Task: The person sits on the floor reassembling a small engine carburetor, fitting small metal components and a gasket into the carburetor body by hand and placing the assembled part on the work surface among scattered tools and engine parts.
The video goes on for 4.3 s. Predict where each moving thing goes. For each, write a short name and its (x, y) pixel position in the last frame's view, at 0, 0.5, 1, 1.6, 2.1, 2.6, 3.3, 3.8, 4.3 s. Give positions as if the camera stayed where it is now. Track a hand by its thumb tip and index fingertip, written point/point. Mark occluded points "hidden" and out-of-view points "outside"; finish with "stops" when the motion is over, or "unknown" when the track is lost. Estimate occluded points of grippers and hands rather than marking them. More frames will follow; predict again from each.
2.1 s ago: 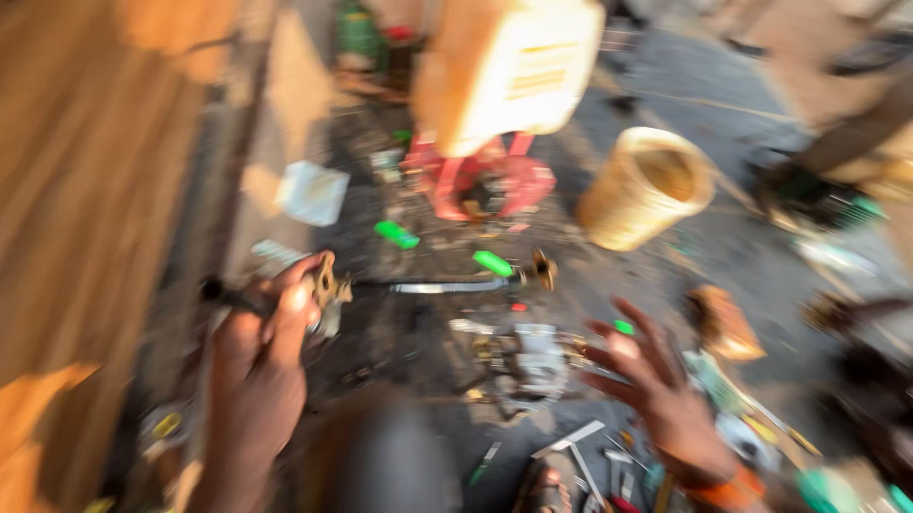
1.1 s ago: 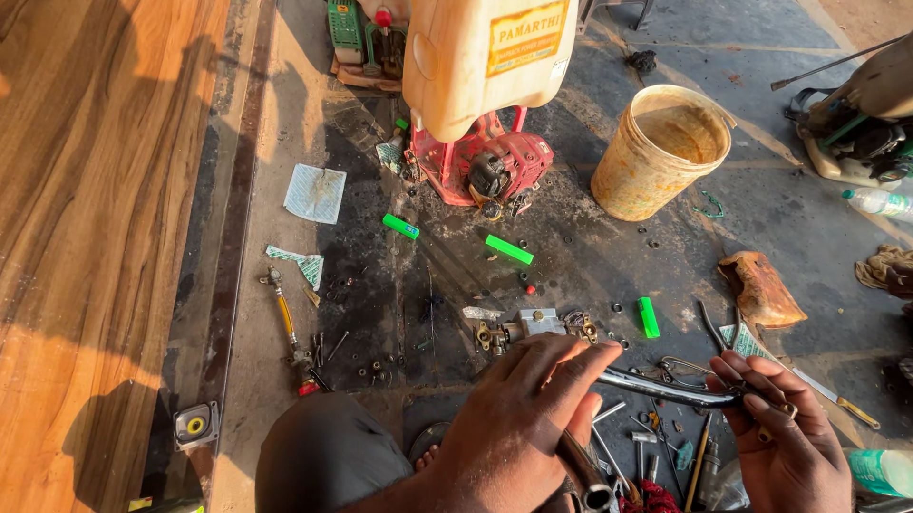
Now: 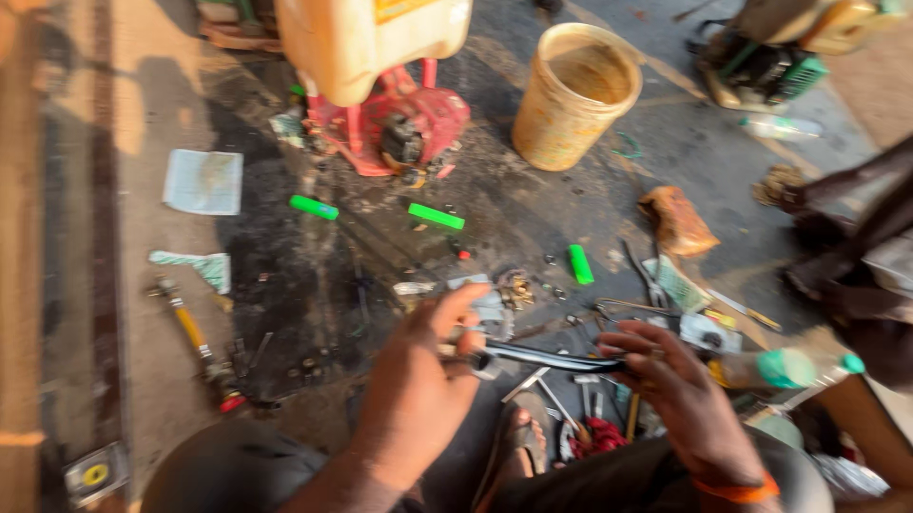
black hose with brass end fittings: (549, 359) (654, 434) (654, 417) (473, 366) hidden hidden (538, 393) (536, 378) (470, 393)
left hand: (463, 358)/(485, 287) (584, 430)/(631, 396) (605, 430)/(647, 394) (415, 302)/(406, 294) unknown
right hand: (643, 354)/(627, 323) (715, 405)/(683, 313) (712, 387)/(687, 306) (580, 378)/(559, 381) unknown

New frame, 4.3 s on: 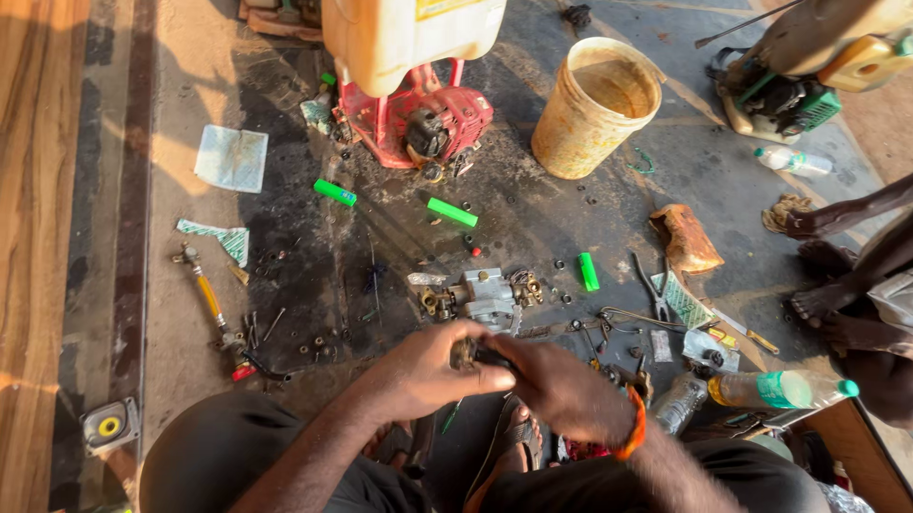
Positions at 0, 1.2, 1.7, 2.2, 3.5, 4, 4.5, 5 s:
black hose with brass end fittings: (488, 356) (383, 356) (367, 339) stops
small ring washers: hidden hidden hidden (354, 270) hidden (543, 277) (538, 298) (609, 284)
left hand: (498, 367)/(484, 333) (392, 351)/(394, 352) (350, 344)/(344, 343) (356, 276)/(353, 274) (510, 327)/(509, 314) (542, 287)/(533, 276) (533, 293)/(533, 294) (588, 217)/(544, 192)

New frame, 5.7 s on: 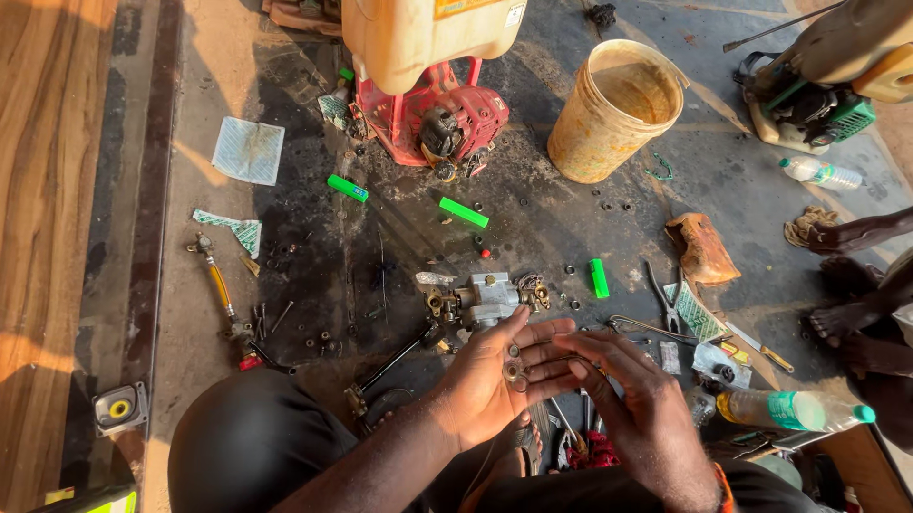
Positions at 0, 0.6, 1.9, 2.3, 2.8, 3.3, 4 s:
small ring washers: (514, 369) (494, 372) (525, 364) (527, 357) (526, 361) (514, 357) (517, 357)
left hand: (515, 307)/(569, 328) (481, 309)/(540, 339) (520, 352)/(527, 357) (519, 356)/(522, 355) (514, 355)/(518, 354) (510, 345)/(514, 352) (511, 345)/(514, 351)
right hand: (572, 375)/(564, 340) (506, 388)/(510, 360) (571, 377)/(561, 362) (541, 372)/(535, 353) (558, 373)/(547, 362) (580, 361)/(561, 354) (606, 359)/(586, 353)

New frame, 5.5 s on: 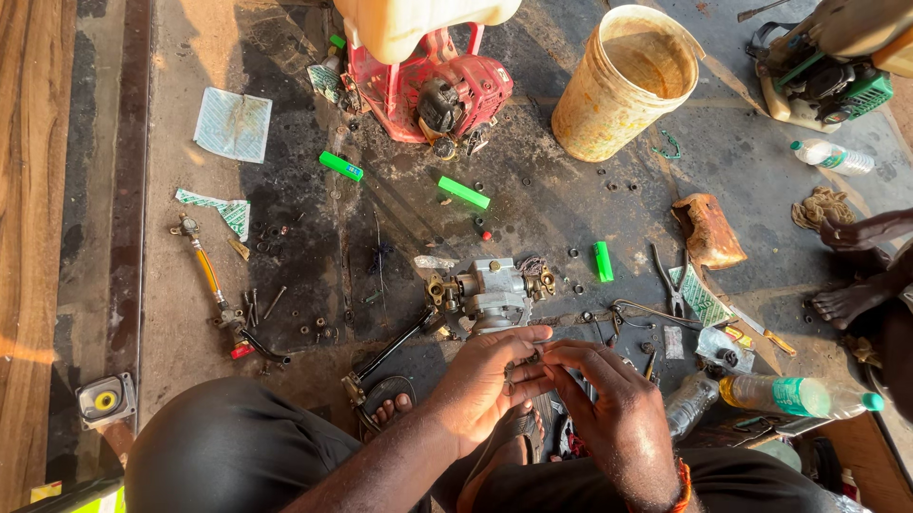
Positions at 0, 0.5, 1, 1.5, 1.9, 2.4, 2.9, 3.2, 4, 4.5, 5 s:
small ring washers: (534, 355) (531, 354) (522, 343) (521, 343) (529, 355) (518, 354) (529, 360) (485, 374) (509, 357) (504, 356) (514, 361)
left hand: (529, 341)/(546, 337) (527, 341)/(545, 332) (519, 336)/(532, 315) (508, 337)/(525, 314) (511, 346)/(524, 322) (514, 353)/(524, 322) (520, 355)/(536, 359) (494, 328)/(516, 334) (501, 354)/(519, 364) (492, 352)/(516, 362) (500, 355)/(523, 371)
right hand: (551, 373)/(554, 352) (547, 369)/(545, 346) (522, 377)/(522, 352) (545, 365)/(540, 347) (548, 361)/(533, 344) (533, 362)/(522, 345) (542, 359)/(534, 345) (497, 386)/(497, 361) (514, 378)/(513, 352) (508, 384)/(509, 357) (518, 379)/(521, 358)

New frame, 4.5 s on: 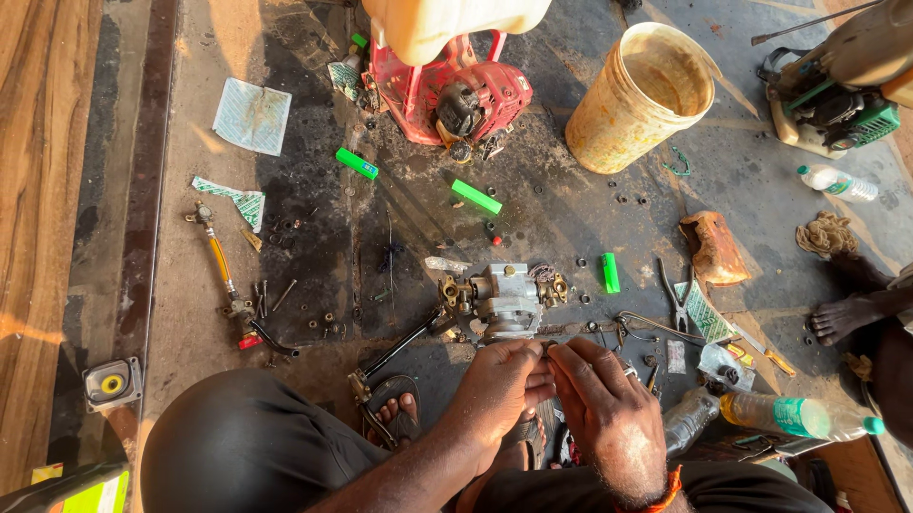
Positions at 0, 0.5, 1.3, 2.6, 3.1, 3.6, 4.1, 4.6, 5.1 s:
small ring washers: (546, 349) (562, 353) (564, 350) hidden hidden hidden hidden (506, 349) (510, 335)
small clear plastic parts bag: hidden hidden hidden outside outside (286, 489) (464, 324) (513, 395) (543, 340)
left hand: (532, 345)/(553, 357) (548, 347)/(568, 364) (542, 344)/(554, 354) (143, 350)/(168, 308) outside (303, 504)/(297, 499) (435, 377)/(441, 354) (501, 347)/(498, 346) (518, 339)/(521, 344)
right hand: (555, 375)/(557, 348) (567, 371)/(572, 350) (574, 370)/(575, 348) (532, 330)/(536, 290) unknown

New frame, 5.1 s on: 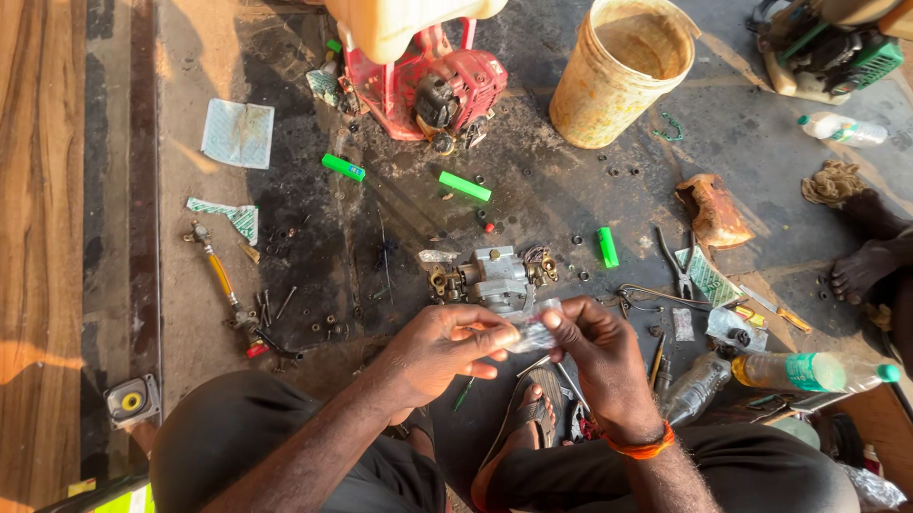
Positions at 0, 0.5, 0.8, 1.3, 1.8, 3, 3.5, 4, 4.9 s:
small ring washers: (499, 329) (502, 313) (501, 297) (502, 301) (480, 301) (505, 335) (516, 369) (508, 361) (496, 320)
small clear plastic parts bag: (535, 331) (505, 353) (505, 354) (490, 363) (492, 341) (528, 354) (540, 390) (518, 375) (535, 329)
left hand: (507, 332)/(515, 337) (508, 319)/(501, 300) (507, 310)/(499, 290) (512, 310)/(512, 303) (492, 298)/(482, 298) (521, 341)/(532, 356) (530, 378)/(556, 383) (514, 339)/(551, 382) (485, 314)/(499, 327)
right hand: (551, 321)/(544, 323) (509, 356)/(498, 347) (498, 368)/(503, 363) (610, 288)/(610, 284) (506, 359)/(494, 323) (533, 373)/(521, 321) (543, 402)/(523, 361) (522, 401)/(518, 363) (549, 336)/(531, 312)

